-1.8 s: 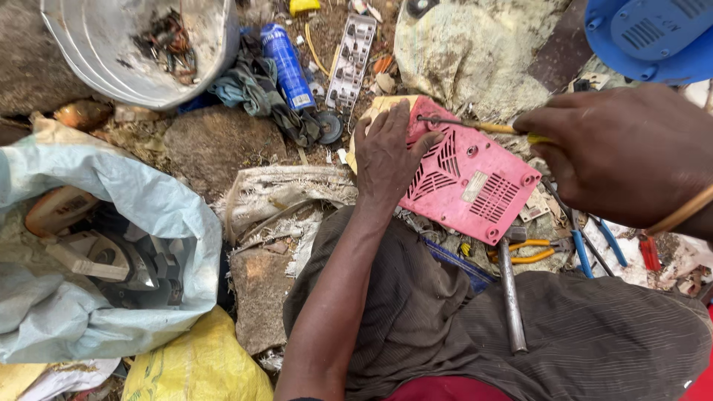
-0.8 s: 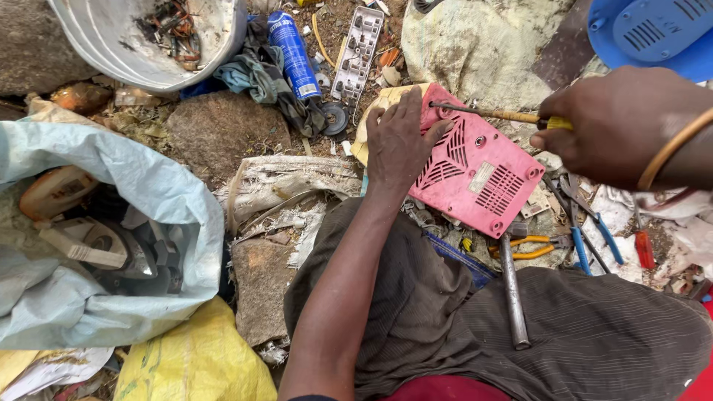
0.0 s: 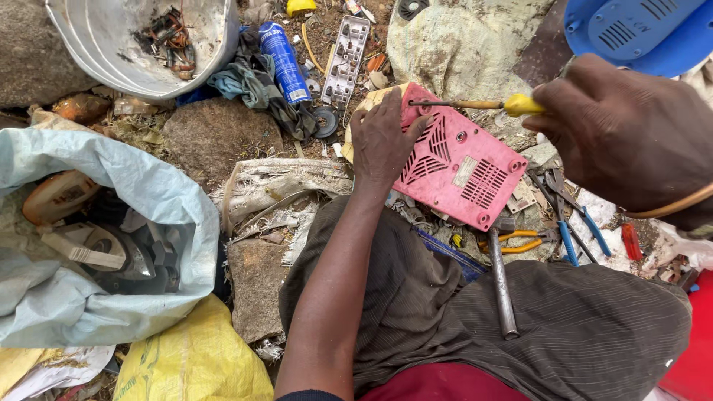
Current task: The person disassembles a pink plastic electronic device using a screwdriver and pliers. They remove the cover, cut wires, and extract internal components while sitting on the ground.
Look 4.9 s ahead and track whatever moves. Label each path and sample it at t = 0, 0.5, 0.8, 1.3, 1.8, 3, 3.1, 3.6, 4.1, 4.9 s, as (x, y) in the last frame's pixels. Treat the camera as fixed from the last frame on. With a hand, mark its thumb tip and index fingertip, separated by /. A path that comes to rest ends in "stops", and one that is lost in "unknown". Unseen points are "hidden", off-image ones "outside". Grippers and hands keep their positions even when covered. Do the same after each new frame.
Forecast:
yellow-handled screwdriver: (501, 105) (498, 108) (499, 112) (502, 112) (490, 109) (513, 99) (513, 108) (535, 102) (590, 220) (594, 265)
cream plastic appliance housing with motor: (372, 102) (371, 105) (371, 104) (369, 104) (370, 104) (368, 111) (369, 110) (369, 110) (376, 105) (367, 128)
left hand: (428, 120)/(393, 90) (428, 121)/(392, 92) (428, 120)/(392, 93) (426, 119)/(391, 92) (427, 121)/(390, 95) (427, 125)/(395, 102) (428, 124)/(394, 100) (430, 124)/(397, 101) (410, 113)/(412, 95) (224, 160)/(223, 159)
right hand: (526, 136)/(547, 108) (523, 135)/(524, 103) (526, 141)/(528, 116) (538, 139)/(561, 117) (506, 147)/(515, 96) (474, 107)/(504, 76) (467, 100)/(491, 77) (502, 100)/(547, 72) (580, 210)/(615, 199) (584, 260)/(609, 251)

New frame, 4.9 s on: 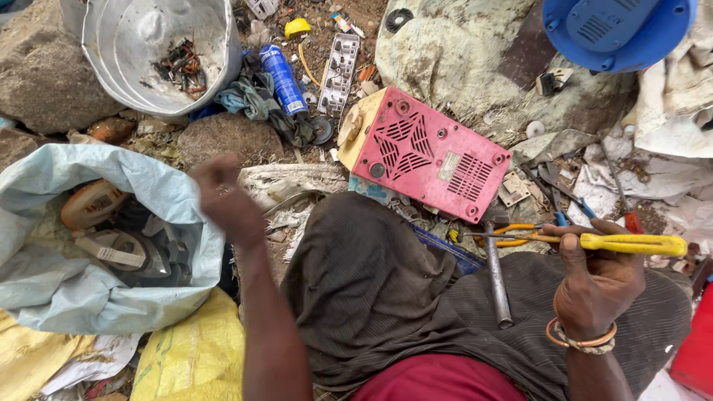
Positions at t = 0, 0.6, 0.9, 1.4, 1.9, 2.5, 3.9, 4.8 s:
yellow-handled screwdriver: (579, 241) (499, 191) (451, 169) (451, 178) (434, 176) (437, 176) (423, 182) (440, 180)
left hand: (232, 163)/(232, 162) (389, 174)/(360, 140) (386, 167)/(359, 141) (383, 167)/(361, 143) stops
right hand: (569, 236)/(594, 226) (509, 190)/(527, 178) (460, 162)/(492, 156) (470, 186)/(488, 174) (437, 194)/(466, 162) (462, 204)/(465, 177) (460, 227)/(434, 190) (474, 207)/(473, 178)

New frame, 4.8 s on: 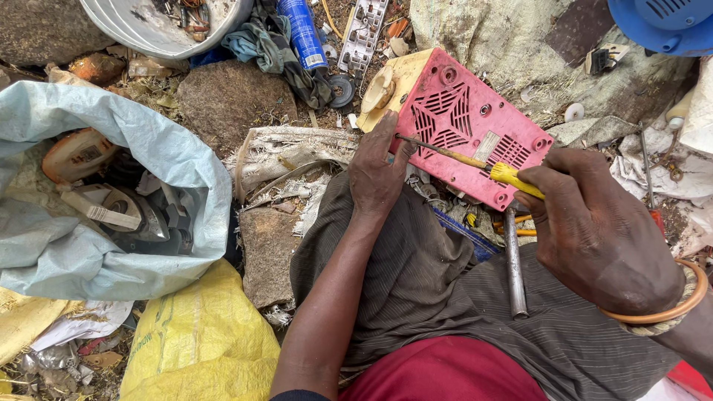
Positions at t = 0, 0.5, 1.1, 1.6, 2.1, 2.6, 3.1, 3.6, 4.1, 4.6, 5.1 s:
yellow-handled screwdriver: (490, 169) (472, 165) (487, 154) (489, 171) (493, 164) (474, 175) (476, 173) (499, 164) (643, 179) (569, 219) (569, 219)
pink vented plastic cover: (470, 129) (469, 128) (468, 130) (467, 130) (466, 129) (464, 126) (461, 129) (458, 130) (477, 131) (483, 145) (465, 141)
cream plastic appliance housing with motor: (391, 88) (391, 88) (390, 87) (389, 89) (388, 89) (387, 90) (387, 90) (386, 90) (389, 84) (376, 94) hidden
left hand: (413, 142)/(392, 115) (415, 144)/(393, 118) (416, 143)/(393, 115) (415, 145)/(392, 117) (412, 146)/(393, 118) (412, 144)/(391, 118) (414, 148)/(393, 117) (414, 142)/(393, 113) (429, 159)/(393, 108) (436, 184)/(488, 155) (455, 192)/(492, 134)
right hand: (526, 204)/(533, 172) (502, 201)/(507, 177) (514, 187)/(523, 154) (527, 217)/(513, 179) (523, 200)/(520, 169) (516, 212)/(489, 180) (499, 187)/(503, 168) (511, 179)/(514, 162) (634, 192)/(642, 182) (498, 211)/(513, 196) outside

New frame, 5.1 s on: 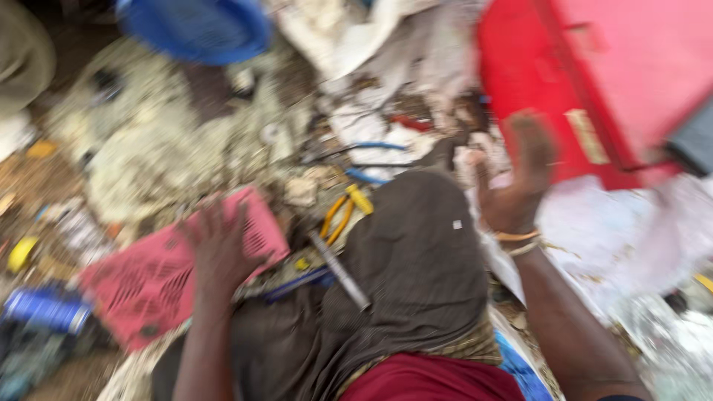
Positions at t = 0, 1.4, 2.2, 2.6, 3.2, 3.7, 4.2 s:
smartphone in flip case: hidden (461, 205) (490, 217) (481, 214) (509, 204) hidden hidden
left hand: (273, 255)/(240, 201) (450, 242)/(424, 176) (457, 221)/(455, 210) (449, 222)/(448, 210) (521, 269)/(504, 219) (280, 262)/(259, 200) (252, 232)/(214, 189)
right hand: (476, 158)/(516, 124) (506, 220)/(489, 193) (532, 239)/(517, 207) (508, 244)/(505, 218) (503, 223)/(517, 193) unknown

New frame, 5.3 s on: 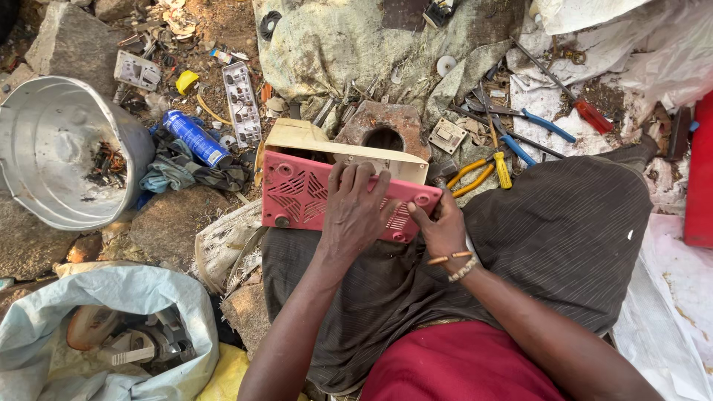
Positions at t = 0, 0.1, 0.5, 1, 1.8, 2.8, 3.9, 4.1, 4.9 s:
pink vented plastic cover: (350, 198) (351, 201) (344, 197) (325, 178) (247, 165) (135, 170) (296, 220) (306, 222) (301, 237)
cream plastic appliance housing with motor: (345, 153) (347, 153) (345, 153) (343, 162) (341, 174) (300, 197) stops
blue wire: hidden hidden hidden hidden hidden hidden (364, 250) (374, 252) (379, 244)
left hand: (398, 203)/(382, 171) (409, 206)/(387, 177) (406, 257)/(406, 219) (383, 254)/(381, 226) (213, 238)/(211, 189) outside (253, 176)/(226, 160) (262, 171)/(242, 162) (365, 251)/(341, 212)
right hand: (409, 207)/(421, 197) (415, 216)/(424, 204) (422, 215)/(424, 203) (387, 236)/(373, 215) (380, 229)/(369, 209) (321, 236)/(326, 183) (366, 265)/(362, 251) (378, 270)/(372, 257) (373, 259)/(371, 250)

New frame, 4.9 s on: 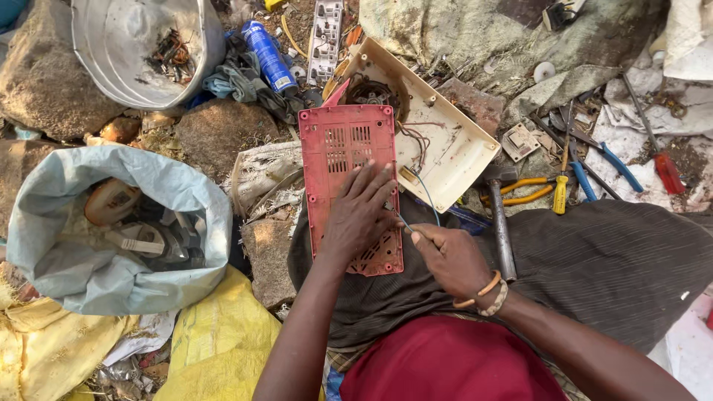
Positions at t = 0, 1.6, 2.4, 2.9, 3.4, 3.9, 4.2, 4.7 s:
pink vented plastic cover: (351, 187) (450, 168) hidden hidden hidden hidden hidden hidden
blue wire: (414, 223) hidden (467, 243) (440, 251) (419, 232) (455, 213) (454, 213) (367, 196)
left hand: (399, 224)/(390, 179) (373, 171)/(392, 163) (445, 206)/(432, 185) (437, 240)/(430, 236) (422, 224)/(419, 206) (417, 175)/(411, 155) (409, 170)/(406, 151) (353, 180)/(358, 183)
right hand: (413, 232)/(410, 225) (517, 232)/(496, 209) outside (511, 194)/(509, 189) (452, 248)/(429, 246) (503, 280)/(481, 250) (497, 276)/(487, 255) (494, 244)/(495, 206)

